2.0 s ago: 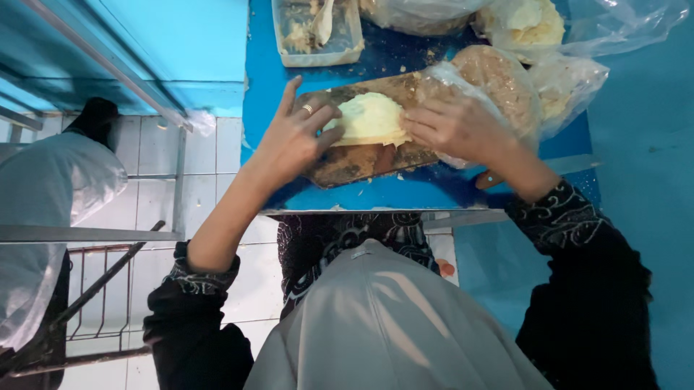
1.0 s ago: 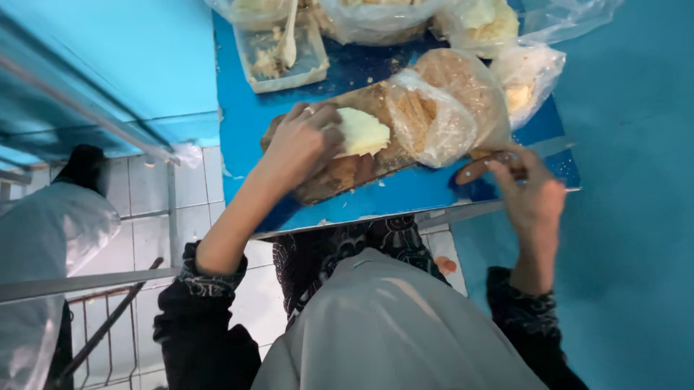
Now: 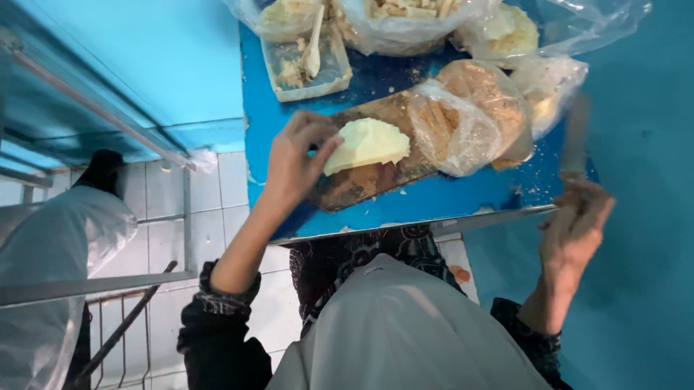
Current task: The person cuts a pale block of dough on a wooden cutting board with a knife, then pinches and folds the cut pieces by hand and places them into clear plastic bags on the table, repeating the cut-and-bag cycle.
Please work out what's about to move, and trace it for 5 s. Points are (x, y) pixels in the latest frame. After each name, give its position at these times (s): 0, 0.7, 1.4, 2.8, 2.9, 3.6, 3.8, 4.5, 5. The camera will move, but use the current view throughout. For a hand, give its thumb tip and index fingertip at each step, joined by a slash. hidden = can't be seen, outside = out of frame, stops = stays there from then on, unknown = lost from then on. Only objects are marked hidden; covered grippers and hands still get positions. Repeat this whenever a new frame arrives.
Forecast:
knife with wooden handle: (574, 163) (390, 172) (390, 200) (391, 182) (391, 177) (388, 162) (385, 160) (393, 152) (384, 131)
pale stack of dough sheets: (367, 145) (361, 160) (384, 180) (392, 150) (392, 147) (390, 131) (390, 130) (395, 122) (392, 110)
left hand: (345, 142)/(337, 134) (342, 151)/(330, 151) (356, 173)/(347, 172) (345, 169)/(369, 150) (342, 169)/(370, 147) (340, 159)/(372, 132) (340, 159)/(375, 129) (344, 146)/(377, 119) (341, 135)/(372, 109)
right hand: (576, 195)/(577, 184) (410, 224)/(412, 189) (409, 250)/(411, 216) (397, 224)/(400, 188) (397, 220)/(400, 184) (394, 208)/(397, 171) (393, 207)/(396, 170) (399, 192)/(400, 158) (396, 174)/(393, 141)

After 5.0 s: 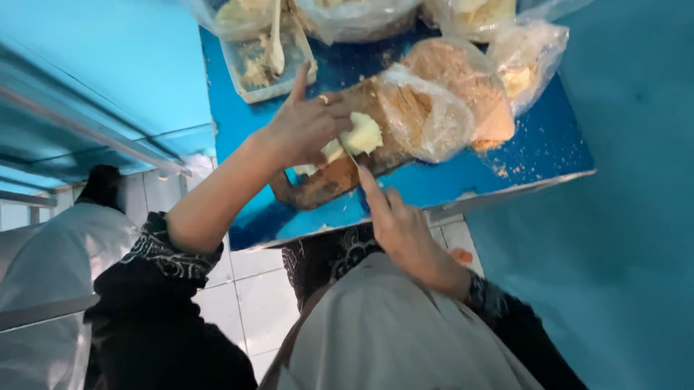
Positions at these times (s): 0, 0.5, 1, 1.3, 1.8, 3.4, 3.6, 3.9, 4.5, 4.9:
knife with wooden handle: (354, 159) (345, 147) (519, 192) (555, 143) (526, 98) (521, 110) stops
pale stack of dough sheets: (361, 133) (357, 123) (349, 122) (349, 119) (349, 119) (349, 119) (343, 125) (351, 125) (323, 190) (412, 139)
pale half stack of dough sheets: hidden hidden (307, 145) (313, 134) (313, 131) outside stops
wooden cutting board: (347, 146) (347, 146) (347, 146) (347, 146) (347, 146) (347, 146) (347, 146) (347, 146) (332, 114) (332, 114)
left hand: (314, 160)/(344, 128) (312, 156)/(343, 117) (307, 156)/(339, 109) (312, 151)/(317, 97) (315, 141)/(301, 115) unknown
right hand: (374, 202)/(365, 169) (371, 189)/(358, 151) (552, 232)/(572, 190) (551, 156)/(568, 129) (491, 128)/(515, 102) (461, 129)/(461, 111) (357, 128)/(335, 97) (355, 137)/(325, 94) (325, 187)/(316, 163) (406, 148)/(407, 127)

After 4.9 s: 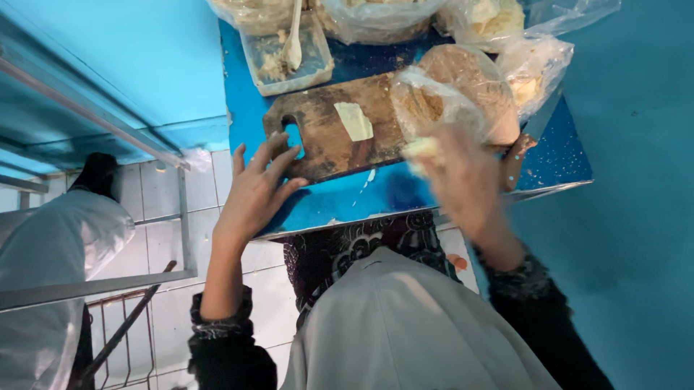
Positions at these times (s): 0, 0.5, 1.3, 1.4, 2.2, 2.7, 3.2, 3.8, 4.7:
pale stack of dough sheets: (423, 155) (401, 154) (307, 197) (306, 196) (312, 192) (312, 192) (312, 192) (312, 192) (298, 190)
thin dough sheet: (354, 121) (354, 121) (356, 117) (360, 117) (336, 158) (329, 139) (338, 125) (343, 124) (335, 129)
left hand: (303, 183)/(296, 149) (323, 197)/(313, 179) (300, 194)/(289, 166) (297, 188)/(281, 162) (341, 184)/(325, 140) (321, 145)/(315, 141) (326, 128)/(312, 119) (323, 125)/(316, 107) (307, 203)/(297, 193)
right hand: (414, 163)/(417, 142) (401, 150)/(409, 125) (364, 113)/(371, 109) (364, 113)/(368, 111) (353, 145)/(347, 127) (334, 144)/(327, 97) (342, 122)/(330, 84) (355, 107)/(345, 73) (338, 146)/(332, 147)

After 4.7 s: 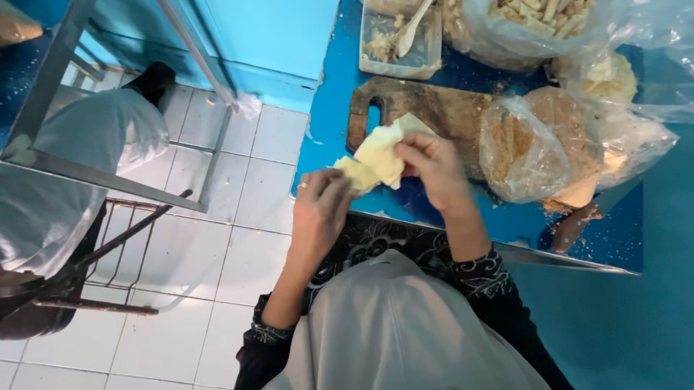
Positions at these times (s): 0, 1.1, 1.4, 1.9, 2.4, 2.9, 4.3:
pale stack of dough sheets: (356, 175) (354, 185) (353, 183) (353, 187) (361, 194) stops
thin dough sheet: (382, 153) (433, 175) (436, 178) (442, 166) (399, 158) (422, 153) (415, 149)
left hand: (351, 191)/(346, 178) (343, 184)/(340, 170) (339, 176)/(339, 158) (337, 167)/(331, 149) (357, 170)/(350, 149) (402, 152)/(401, 139) (381, 154)/(383, 153)
right hand: (400, 148)/(392, 146) (451, 169)/(441, 161) (449, 182)/(449, 167) (456, 166)/(453, 150) (420, 166)/(408, 151) (429, 149)/(427, 130) (434, 156)/(434, 142)

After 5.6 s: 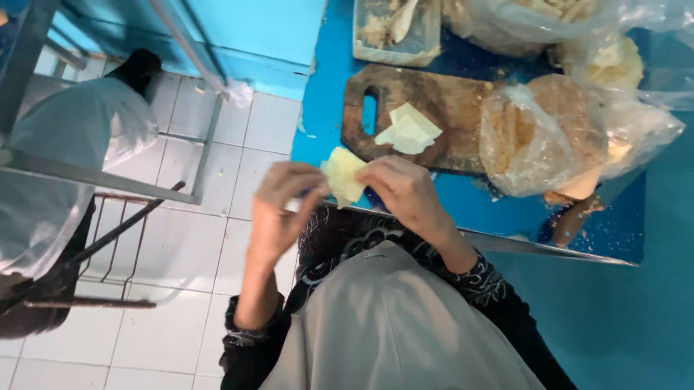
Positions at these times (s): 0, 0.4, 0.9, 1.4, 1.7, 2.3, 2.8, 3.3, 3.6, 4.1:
pale stack of dough sheets: (344, 175) (346, 172) (346, 175) (356, 173) (331, 163) stops
thin dough sheet: hidden hidden hidden (397, 147) (418, 174) (416, 137) (413, 133) (406, 141) (405, 140) (410, 138)
left hand: (322, 185)/(321, 175) (330, 179)/(325, 170) (332, 180)/(331, 173) (347, 189)/(344, 174) (374, 182)/(365, 149) (419, 144)/(428, 106) (399, 124)/(401, 116) (387, 164)/(386, 159) (387, 159)/(391, 145) (402, 166)/(394, 139)
right hand: (363, 182)/(360, 175) (362, 176)/(363, 170) (358, 196)/(362, 183) (421, 145)/(418, 145) (447, 164)/(444, 162) (437, 136)/(438, 129) (438, 129)/(438, 119) (423, 157)/(422, 150) (424, 157)/(425, 148) (430, 79)/(420, 57)

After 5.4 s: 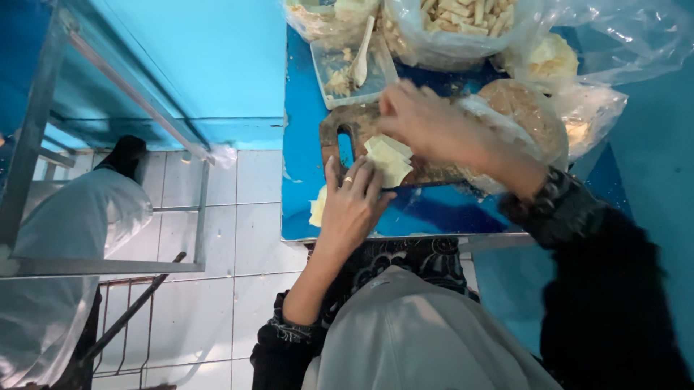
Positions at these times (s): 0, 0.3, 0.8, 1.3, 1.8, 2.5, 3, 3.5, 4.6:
thin dough sheet: (391, 167) (389, 168) (391, 166) (391, 167) (391, 167) (386, 166) (379, 170) stops
left hand: (392, 196)/(377, 170) (398, 201)/(378, 175) (398, 201)/(378, 177) (399, 200)/(379, 178) (398, 200)/(378, 179) (392, 201)/(375, 172) (384, 196)/(365, 173) (361, 192)/(350, 183) (356, 184)/(349, 181)
right hand: (397, 137)/(380, 129) (410, 172)/(381, 145) (370, 104)/(343, 93) (359, 100)/(332, 97) (352, 98)/(335, 92) (401, 156)/(374, 127) (489, 150)/(480, 127) (492, 144)/(486, 118) (385, 192)/(378, 175)

